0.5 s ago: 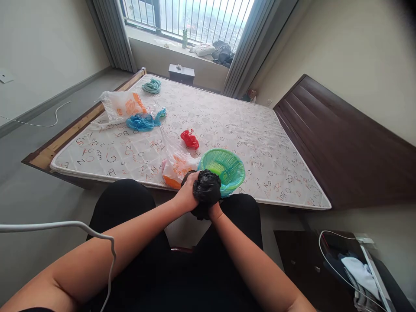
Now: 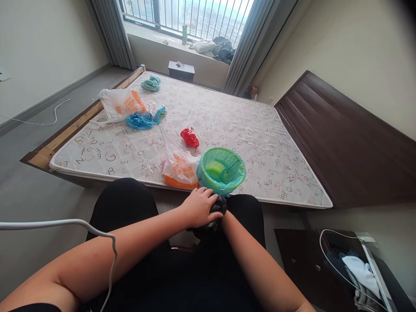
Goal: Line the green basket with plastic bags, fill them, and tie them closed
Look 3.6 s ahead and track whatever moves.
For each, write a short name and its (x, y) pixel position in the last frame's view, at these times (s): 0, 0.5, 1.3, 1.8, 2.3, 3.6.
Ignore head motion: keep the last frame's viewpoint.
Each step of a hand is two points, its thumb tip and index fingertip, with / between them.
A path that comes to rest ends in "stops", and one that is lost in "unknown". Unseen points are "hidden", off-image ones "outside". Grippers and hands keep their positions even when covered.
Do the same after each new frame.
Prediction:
black plastic bag: (213, 212) (202, 196) (194, 185) (194, 185) stops
left hand: (220, 216)/(218, 200) (204, 188)/(209, 183) (196, 177)/(198, 171) stops
right hand: (198, 198)/(199, 193) (208, 183)/(199, 183) (193, 192)/(193, 177) (193, 192)/(194, 177) (193, 193)/(194, 176) (194, 192)/(198, 175)

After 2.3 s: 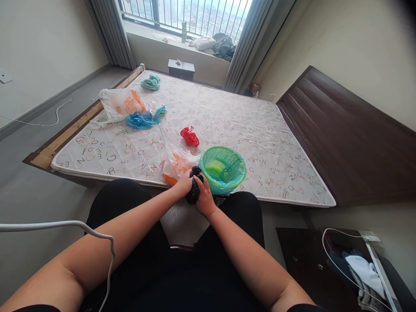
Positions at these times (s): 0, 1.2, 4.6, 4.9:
green plastic basket: (222, 168) (222, 168) (216, 167) (210, 165)
black plastic bag: (194, 185) (197, 183) (197, 157) (197, 157)
blue bag with red drawstring: (223, 176) (223, 176) (216, 175) (210, 173)
white and orange plastic bag: (179, 165) (179, 165) (160, 161) (158, 158)
right hand: (193, 192)/(193, 176) (193, 191)/(197, 175) (229, 176)/(233, 172) (224, 173)/(227, 168)

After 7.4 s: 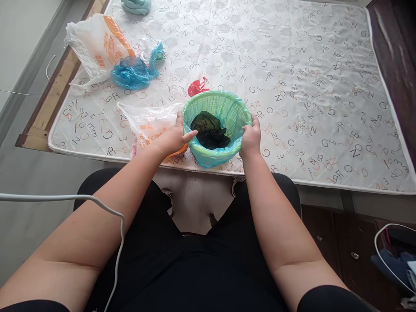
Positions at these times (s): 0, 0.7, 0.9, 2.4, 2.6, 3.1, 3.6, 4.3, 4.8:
green plastic basket: (216, 127) (219, 129) (218, 129) (242, 139) (232, 142) (235, 145) (213, 141) (216, 147) (222, 154)
blue bag with red drawstring: (216, 139) (218, 140) (218, 140) (221, 143) (217, 143) (220, 138) (211, 132) (216, 145) (228, 157)
left hand: (195, 133)/(178, 108) (195, 133)/(179, 109) (195, 134)/(180, 111) (206, 145)/(202, 147) (206, 138)/(206, 141) (205, 152)/(203, 137) (220, 170)/(231, 163) (210, 152)/(203, 120) (196, 156)/(214, 131)
right hand: (245, 122)/(248, 111) (249, 127)/(254, 118) (269, 165)/(264, 157) (236, 161)/(236, 147) (225, 164)/(222, 150) (219, 158)/(222, 143) (214, 164)/(210, 155) (210, 172)/(211, 175) (270, 160)/(276, 159)

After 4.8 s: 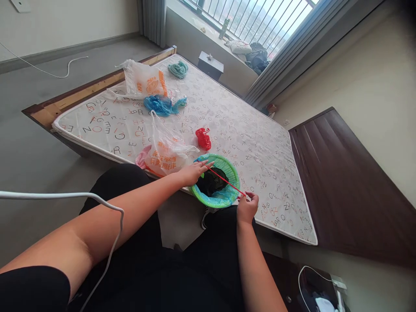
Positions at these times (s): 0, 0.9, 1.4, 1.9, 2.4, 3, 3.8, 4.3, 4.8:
green plastic basket: (214, 180) (214, 184) (212, 191) (221, 194) (220, 195) (222, 189) stops
blue bag with red drawstring: (216, 184) (215, 187) (214, 194) (223, 196) (220, 194) (226, 188) (223, 186) (216, 191) (217, 188)
left hand: (194, 176)/(213, 164) (200, 168)/(201, 149) (202, 173)/(210, 159) (202, 183)/(217, 179) (205, 185)/(219, 182) (209, 179)/(219, 171) (225, 177)/(217, 181) (213, 155)/(218, 152) (198, 142)/(199, 143)

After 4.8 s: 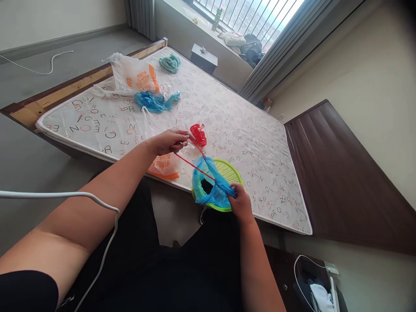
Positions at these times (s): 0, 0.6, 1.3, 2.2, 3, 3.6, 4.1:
blue bag with red drawstring: (212, 184) (207, 184) (220, 179) (210, 178) (209, 182) (213, 178) (212, 183)
left hand: (191, 138)/(192, 140) (189, 135)/(188, 132) (177, 122)/(177, 105) (170, 111)/(185, 118) (210, 159)/(212, 165) (193, 139)/(193, 146) (172, 116)/(170, 120)
right hand: (229, 194)/(228, 187) (211, 197)/(219, 173) (237, 186)/(238, 190) (220, 193)/(224, 183) (208, 155)/(203, 153) (235, 169)/(233, 167) (230, 169)/(229, 170)

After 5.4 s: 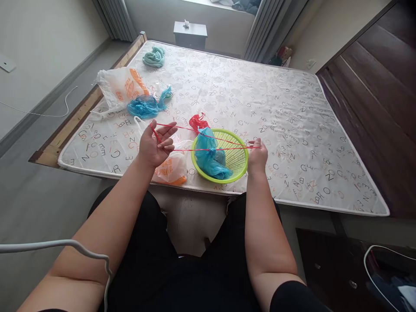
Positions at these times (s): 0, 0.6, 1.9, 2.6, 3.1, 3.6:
left hand: (155, 118)/(172, 122) (170, 122)/(182, 141) (217, 160)/(214, 176) (197, 139)/(198, 146) (178, 135)/(177, 139) (172, 135)/(172, 137)
right hand: (260, 136)/(251, 143) (289, 130)/(261, 150) (211, 161)/(213, 162) (247, 129)/(239, 132) (261, 125)/(241, 137) (244, 136)/(238, 145)

